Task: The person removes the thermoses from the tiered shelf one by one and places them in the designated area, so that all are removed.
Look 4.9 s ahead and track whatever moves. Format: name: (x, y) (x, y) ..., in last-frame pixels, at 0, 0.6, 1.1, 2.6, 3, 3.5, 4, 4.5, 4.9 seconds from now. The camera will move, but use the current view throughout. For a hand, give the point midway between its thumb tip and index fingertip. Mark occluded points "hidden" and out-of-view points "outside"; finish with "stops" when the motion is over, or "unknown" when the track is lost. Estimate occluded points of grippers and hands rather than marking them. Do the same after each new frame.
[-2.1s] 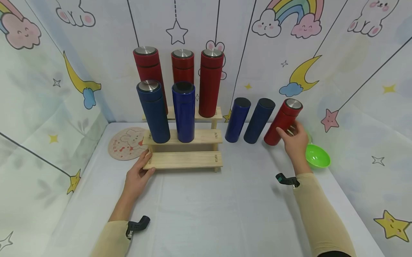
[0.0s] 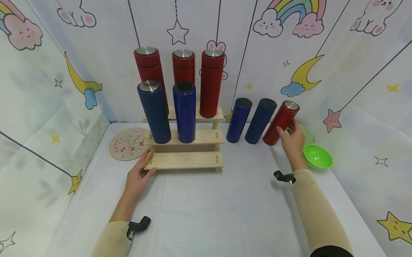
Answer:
right hand: (287, 121) (296, 116) (286, 115) (244, 116) (234, 117) (226, 116) (220, 114) (212, 114) (203, 114)

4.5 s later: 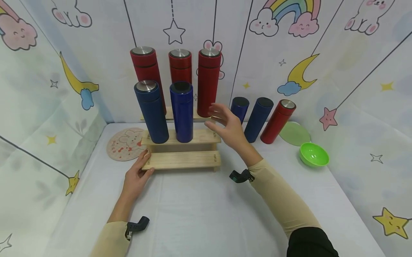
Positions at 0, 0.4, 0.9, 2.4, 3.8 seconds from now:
glossy blue thermos with black lid: (182, 113) (182, 113) (182, 113) (186, 114) (205, 112)
right hand: (209, 113) (200, 113) (191, 115) (188, 117) (207, 117)

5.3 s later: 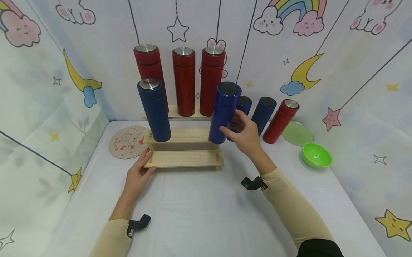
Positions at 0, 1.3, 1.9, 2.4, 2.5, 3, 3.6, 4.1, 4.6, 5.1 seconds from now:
glossy blue thermos with black lid: (223, 114) (243, 118) (245, 126) (242, 133) stops
right hand: (226, 118) (246, 122) (247, 129) (244, 135) (244, 136) (244, 139) (244, 139) (245, 137) (253, 126) (254, 112)

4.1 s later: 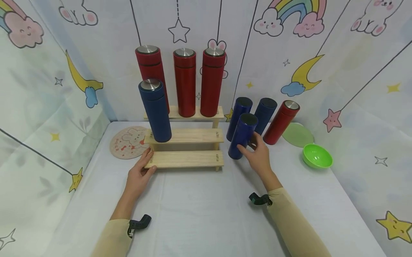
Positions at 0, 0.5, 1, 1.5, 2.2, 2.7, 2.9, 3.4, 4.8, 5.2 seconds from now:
matte blue thermos with steel lid: (156, 111) (156, 111) (156, 111) (156, 111) (156, 111) (156, 111) (156, 111) (157, 111) (159, 112) (166, 112)
right hand: (245, 137) (254, 126) (254, 113) (239, 109) (199, 116) (178, 117) (173, 117) (164, 114) (162, 115) (168, 116)

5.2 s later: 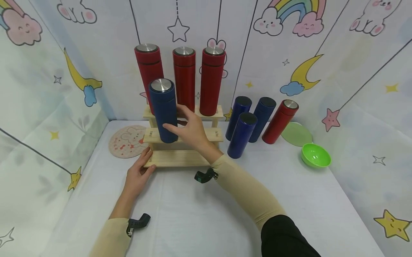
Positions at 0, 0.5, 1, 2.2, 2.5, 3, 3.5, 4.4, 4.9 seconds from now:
matte blue thermos with steel lid: (165, 111) (176, 112) (191, 115) (227, 131) (236, 135) (251, 139) (265, 137) stops
right hand: (168, 115) (179, 116) (193, 118) (228, 135) (237, 138) (253, 141) (267, 139) stops

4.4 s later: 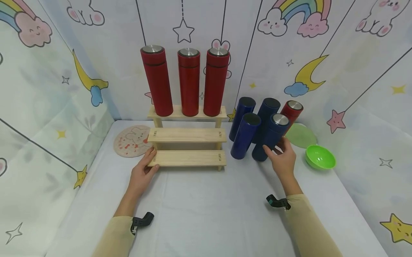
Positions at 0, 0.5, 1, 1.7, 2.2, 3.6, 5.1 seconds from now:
right hand: (272, 140) (272, 141) (272, 141) (283, 130) (279, 106) (223, 83) (218, 81)

